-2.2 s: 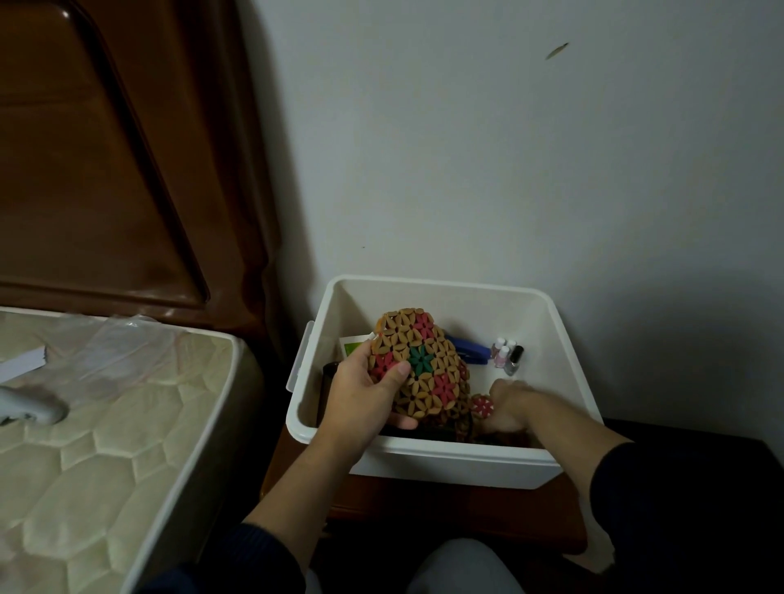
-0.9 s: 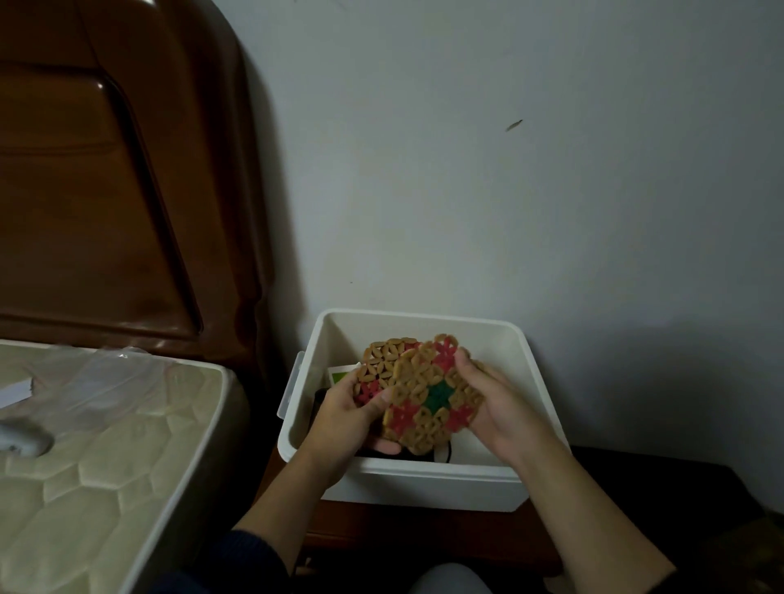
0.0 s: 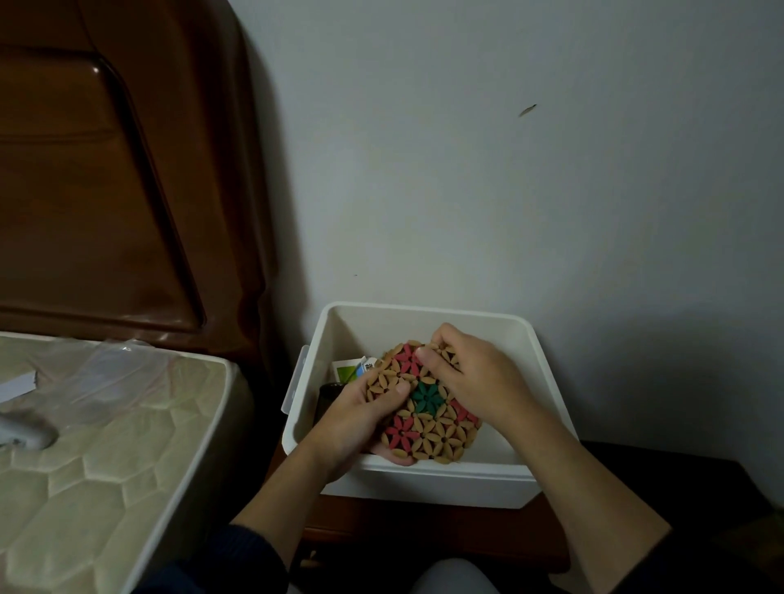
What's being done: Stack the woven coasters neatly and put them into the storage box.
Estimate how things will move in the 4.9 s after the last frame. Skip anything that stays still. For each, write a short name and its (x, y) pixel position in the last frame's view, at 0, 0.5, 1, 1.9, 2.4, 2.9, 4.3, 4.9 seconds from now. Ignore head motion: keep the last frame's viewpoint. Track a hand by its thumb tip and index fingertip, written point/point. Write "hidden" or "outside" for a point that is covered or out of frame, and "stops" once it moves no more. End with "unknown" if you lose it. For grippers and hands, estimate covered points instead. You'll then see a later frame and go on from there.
woven flower-pattern coaster: (424, 399) (411, 381) (411, 378) (377, 352) (342, 351) (342, 351) hidden hidden
woven flower-pattern coaster: hidden hidden hidden (410, 423) (409, 404) (412, 390) (490, 464) (465, 428)
left hand: (410, 384)/(413, 370) (391, 376)/(392, 358) (392, 380)/(392, 355) (356, 353)/(352, 333) (323, 358)/(319, 343) (324, 358)/(319, 342) (448, 456)/(470, 430) (442, 418)/(428, 386)
right hand: (420, 347)/(438, 355) (415, 398)/(446, 332) (416, 452)/(452, 329) (402, 345)/(411, 314) (405, 406)/(428, 398) (437, 394)/(431, 395) (540, 402)/(503, 403) (514, 365)/(477, 368)

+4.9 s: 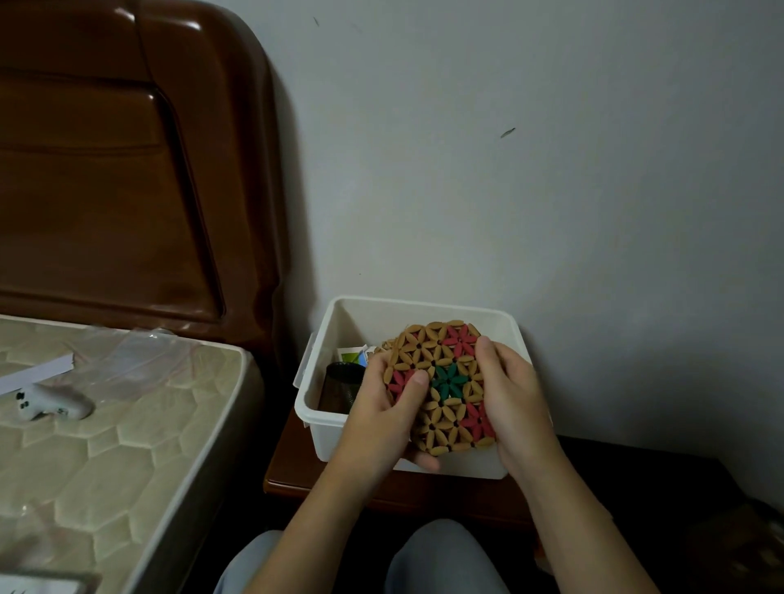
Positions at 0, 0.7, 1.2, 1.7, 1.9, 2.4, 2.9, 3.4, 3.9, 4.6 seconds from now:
woven flower-pattern coaster: (446, 385) (347, 337) (347, 339) (342, 337) (333, 338) (383, 360) hidden hidden hidden hidden
woven flower-pattern coaster: hidden (406, 372) (407, 379) (410, 366) (426, 370) (449, 356) (444, 360) (438, 357) (440, 363) (409, 346)
left hand: (426, 372)/(416, 349) (334, 334)/(322, 321) (333, 335)/(324, 323) (327, 335)/(318, 324) (317, 333)/(306, 324) (380, 357)/(375, 343) (418, 347)/(422, 331) (426, 367)/(416, 339) (438, 343)/(417, 331) (400, 324)/(385, 314)
right hand: (486, 336)/(458, 341) (424, 382)/(425, 385) (415, 366)/(426, 375) (429, 375)/(422, 380) (455, 368)/(444, 374) (470, 326)/(444, 329) (476, 326)/(458, 324) (480, 322)/(478, 313) (489, 318)/(474, 302) (435, 308)/(434, 289)

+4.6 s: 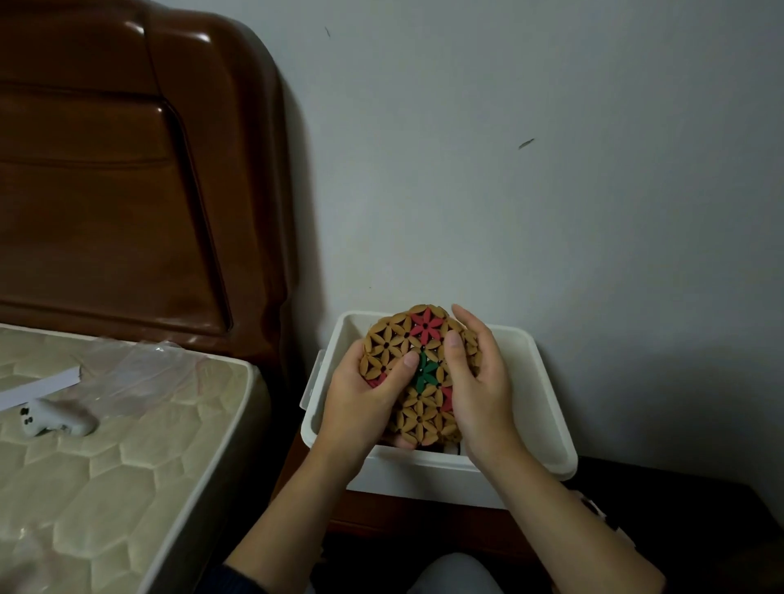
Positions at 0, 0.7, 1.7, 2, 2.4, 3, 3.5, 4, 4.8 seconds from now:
woven flower-pattern coaster: (423, 372) (361, 359) (363, 363) (364, 364) (366, 365) hidden hidden hidden hidden
woven flower-pattern coaster: hidden (415, 420) (454, 422) (478, 425) (475, 352) (391, 379) (386, 377) (381, 375) (373, 369)
woven flower-pattern coaster: hidden hidden (404, 408) (404, 408) (404, 408) hidden hidden hidden (416, 433)
left hand: (413, 351)/(398, 337) (352, 349)/(341, 345) (356, 352)/(344, 349) (358, 352)/(347, 349) (360, 352)/(349, 347) (372, 371)/(372, 344) (365, 355)/(374, 356) (368, 357)/(364, 347) (359, 353)/(351, 348)
right hand: (451, 332)/(450, 311) (428, 404)/(436, 410) (467, 416)/(465, 412) (488, 411)/(486, 406) (486, 323)/(470, 329) (396, 329)/(392, 319) (387, 332)/(389, 333) (420, 326)/(396, 339) (422, 422)/(431, 432)

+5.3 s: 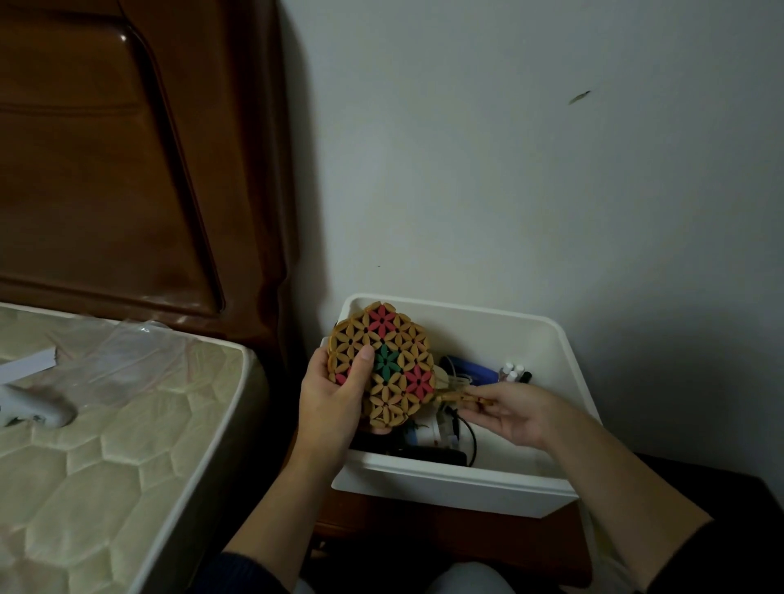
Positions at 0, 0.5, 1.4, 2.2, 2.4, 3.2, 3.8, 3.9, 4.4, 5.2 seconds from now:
woven flower-pattern coaster: (451, 397) (498, 388) (400, 378) (441, 365) (492, 356) (526, 431) (541, 423) (539, 425) (523, 440) (538, 423)
green and white medicine box: hidden hidden hidden hidden (426, 376) (426, 376) (426, 376) (426, 376) (409, 376) (400, 391)
left hand: (367, 349)/(357, 342) (368, 346)/(354, 341) (338, 336)/(391, 348) (424, 346)/(419, 341) (474, 334)/(461, 326) (472, 431)/(480, 413) (471, 459)/(495, 453) (472, 458)/(491, 453) (462, 457)/(457, 446) (484, 491)/(491, 481)
right hand: (463, 399)/(460, 399) (514, 375)/(493, 383) (406, 323)/(405, 322) (453, 300)/(439, 325) (508, 297)/(491, 315) (516, 423)/(506, 397) (523, 414)/(539, 392) (522, 418)/(533, 395) (509, 431)/(497, 390) (520, 414)/(535, 384)

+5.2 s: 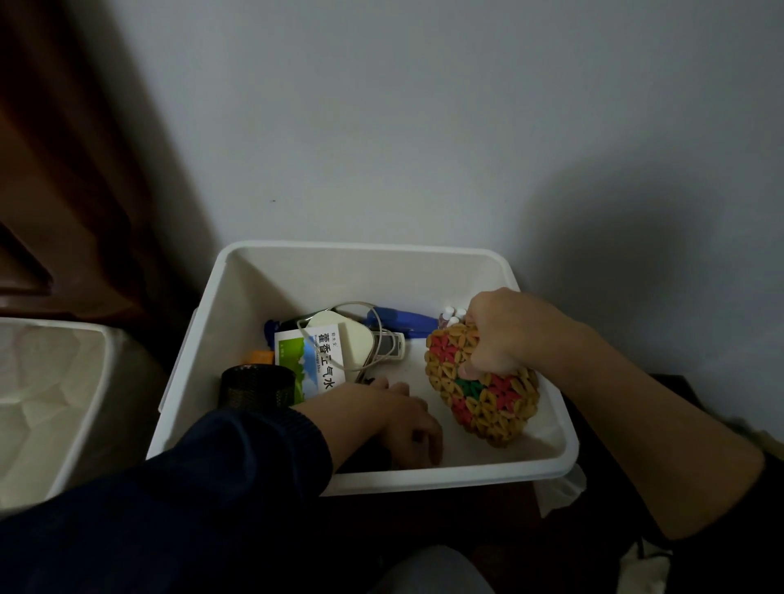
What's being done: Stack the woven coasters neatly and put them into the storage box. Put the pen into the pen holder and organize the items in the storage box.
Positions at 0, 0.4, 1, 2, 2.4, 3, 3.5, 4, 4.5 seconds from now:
woven flower-pattern coaster: (480, 385) (462, 411) (444, 420) (462, 420) (465, 422) (462, 421) (428, 437) stops
black mesh pen holder: (256, 389) (256, 389) (256, 389) (256, 389) (256, 389) (256, 389) (256, 389) (256, 389) (260, 407)
left hand: (421, 467)/(431, 449) (385, 458)/(393, 455) (380, 459)/(387, 434) (468, 429)/(456, 362) (476, 444)/(470, 371) (473, 440)/(466, 363) (325, 360)/(310, 360) (183, 386)/(177, 355) (181, 385)/(168, 349)
right hand: (459, 375)/(476, 335) (450, 405)/(435, 357) (433, 409)/(425, 365) (488, 357)/(499, 302) (481, 365)/(494, 315) (478, 365)/(493, 317) (468, 348)/(489, 305) (272, 385)/(284, 334) (226, 393)/(275, 361)

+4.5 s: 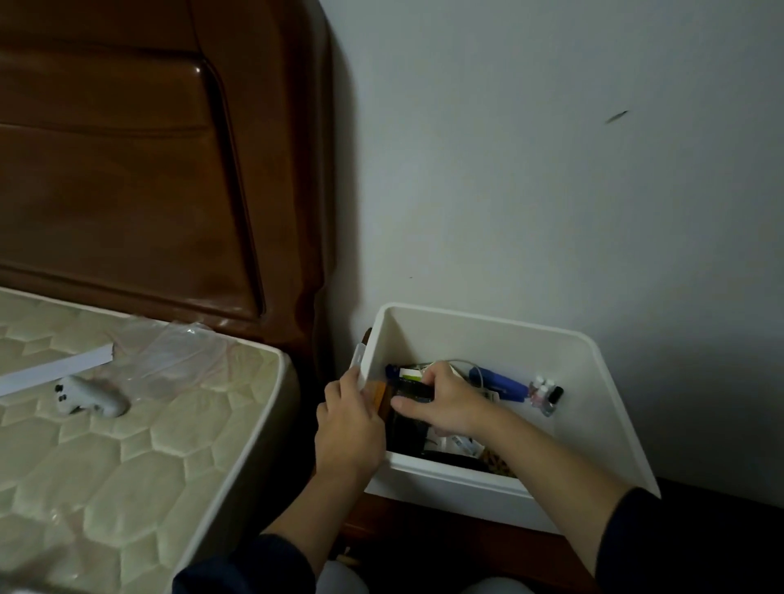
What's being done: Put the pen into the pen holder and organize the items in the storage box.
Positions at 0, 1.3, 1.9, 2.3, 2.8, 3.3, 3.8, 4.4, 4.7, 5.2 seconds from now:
black mesh pen holder: (408, 414) (384, 348) (400, 351) (392, 349) (386, 347) (367, 343) (368, 344) (371, 342) (385, 346) (411, 360)
green and white medicine box: (414, 377) (421, 414) (433, 409) (478, 435) (489, 442) stops
pair of blue pens: hidden hidden hidden hidden hidden (402, 385) (415, 370) (430, 355) (465, 334) (442, 315)
left hand: (363, 388)/(353, 364) (420, 374)/(368, 331) (425, 376)/(377, 328) (419, 374)/(367, 326) (415, 371)/(359, 326) (401, 363)/(340, 326) (400, 363)/(338, 331) (400, 363)/(343, 324) (408, 369)/(356, 324) (432, 386)/(393, 337)
right hand: (391, 398)/(417, 386) (439, 391)/(440, 365) (433, 385)/(450, 370) (506, 438)/(501, 417) (514, 411)/(507, 408) (398, 383)/(401, 380) (391, 390)/(398, 390) (419, 360)/(417, 368) (450, 332)/(441, 335) (426, 319)/(424, 326)

